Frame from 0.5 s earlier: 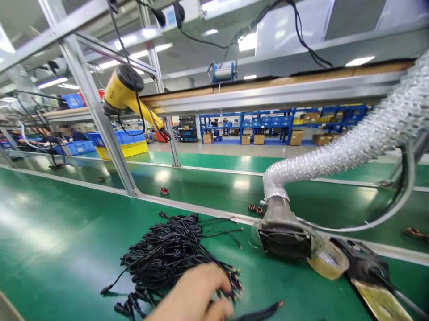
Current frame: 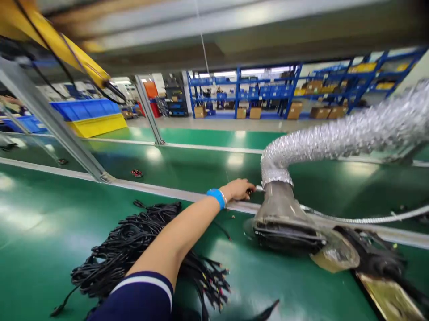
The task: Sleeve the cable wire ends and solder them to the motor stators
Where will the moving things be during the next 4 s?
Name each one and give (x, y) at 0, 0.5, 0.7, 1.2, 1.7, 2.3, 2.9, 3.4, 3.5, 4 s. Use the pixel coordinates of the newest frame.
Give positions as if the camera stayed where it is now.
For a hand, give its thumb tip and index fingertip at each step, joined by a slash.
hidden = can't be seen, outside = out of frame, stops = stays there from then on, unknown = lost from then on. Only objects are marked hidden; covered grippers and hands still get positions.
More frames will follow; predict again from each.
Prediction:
pair of copper-wound motor stators: (249, 190) (228, 249) (276, 283) (263, 269) stops
left hand: (254, 188)/(248, 187) (221, 249)/(230, 240) (265, 293)/(281, 281) unknown

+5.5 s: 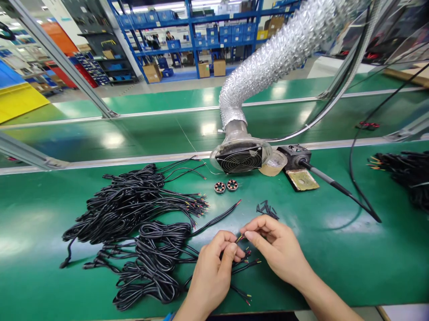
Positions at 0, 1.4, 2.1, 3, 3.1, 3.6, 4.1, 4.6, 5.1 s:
black cable with stripped wire ends: (227, 250) (238, 252) stops
black cable with stripped wire ends: (217, 219) (233, 218) (227, 232) (228, 237) (229, 237) (230, 239) (227, 235) (228, 234) (223, 237)
left hand: (235, 244)/(239, 249) (234, 222)/(237, 221) (236, 233)/(231, 234) (239, 240)/(234, 242) (239, 241)/(235, 242) (238, 241)/(232, 241) (235, 235)/(234, 237) (234, 235)/(233, 238) (235, 235)/(231, 239)
right hand: (246, 232)/(246, 233) (267, 225)/(262, 226) (245, 219)/(239, 215) (250, 228)/(242, 212) (247, 233)/(238, 217) (265, 215)/(267, 218) (257, 210)/(259, 213) (248, 220)/(251, 220) (249, 226)/(245, 216)

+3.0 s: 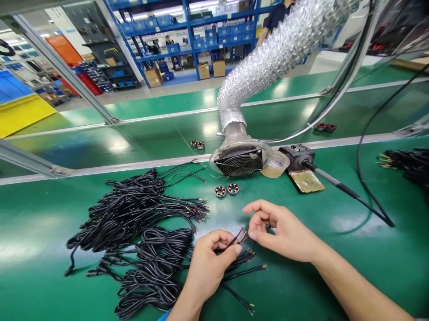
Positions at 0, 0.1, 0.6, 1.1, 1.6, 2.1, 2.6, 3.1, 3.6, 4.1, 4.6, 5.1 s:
black cable with stripped wire ends: (229, 243) (230, 244) (232, 245) (228, 242) (228, 241) (224, 243) (225, 241) (223, 241) (222, 241) (220, 240) (225, 241) (229, 243)
left hand: (240, 248)/(236, 249) (241, 248)/(236, 249) (239, 248)/(233, 248) (236, 242)/(235, 244) (235, 242)/(234, 245) (236, 243)/(232, 246) (233, 240)/(233, 242) (232, 239)/(234, 238) (233, 239)/(234, 240) (230, 237)/(231, 238) (234, 242)/(236, 242) (237, 247)/(237, 250)
right hand: (251, 235)/(243, 218) (248, 240)/(239, 223) (268, 219)/(269, 223) (258, 215)/(260, 219) (248, 227)/(252, 227) (250, 232)/(245, 222) (281, 208)/(285, 215) (271, 203)/(269, 203) (246, 225)/(244, 228) (241, 235)/(242, 245) (250, 231)/(244, 228) (250, 242)/(237, 224)

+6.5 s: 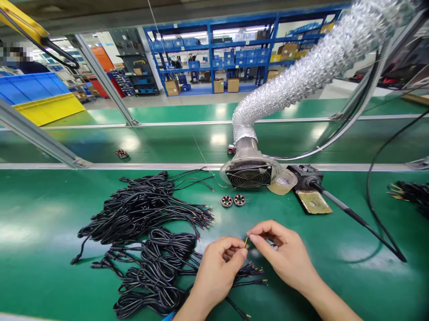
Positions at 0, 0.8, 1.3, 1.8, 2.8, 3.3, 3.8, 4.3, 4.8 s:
black cable with stripped wire ends: (240, 251) (239, 251) (239, 251) (235, 248) (233, 264) (237, 260) (240, 256) (243, 251) (245, 240)
pair of red-wound motor stators: (231, 150) (231, 150) (231, 150) (231, 150) (231, 150) (191, 148) (231, 220) (238, 213) (238, 213)
left hand: (246, 252)/(247, 252) (245, 251)/(241, 246) (245, 252)/(242, 251) (241, 248)/(239, 250) (234, 274)/(234, 252) (197, 150)/(196, 146) (220, 218)/(234, 214) (248, 245)/(248, 247) (250, 243)/(246, 243)
right hand: (253, 236)/(252, 238) (247, 244)/(245, 240) (275, 225)/(275, 230) (272, 228)/(273, 234) (244, 246)/(242, 255) unknown

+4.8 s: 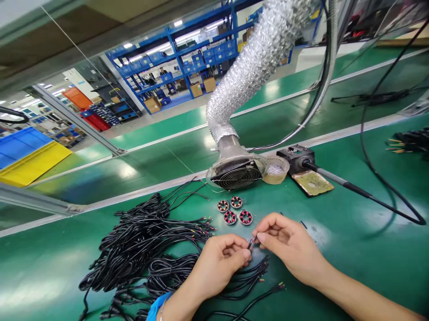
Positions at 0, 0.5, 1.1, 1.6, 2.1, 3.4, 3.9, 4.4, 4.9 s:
black cable with stripped wire ends: (247, 250) (249, 249) (248, 248) (250, 250) (251, 250) (246, 256) (246, 254) (246, 256) (250, 266)
left hand: (252, 252)/(250, 252) (253, 253)/(252, 254) (254, 254)/(252, 256) (256, 257)/(247, 253) (255, 252)/(245, 251) (256, 260)/(248, 259) (253, 256)/(248, 257) (253, 258)/(249, 260) (259, 271)/(248, 256)
right hand: (257, 235)/(258, 236) (257, 232)/(258, 233) (261, 235)/(260, 237) (258, 241)/(258, 240) (262, 250)/(256, 245) (309, 218)/(313, 223) (260, 241)/(258, 243) (259, 244)/(258, 249) (258, 263)/(261, 269)

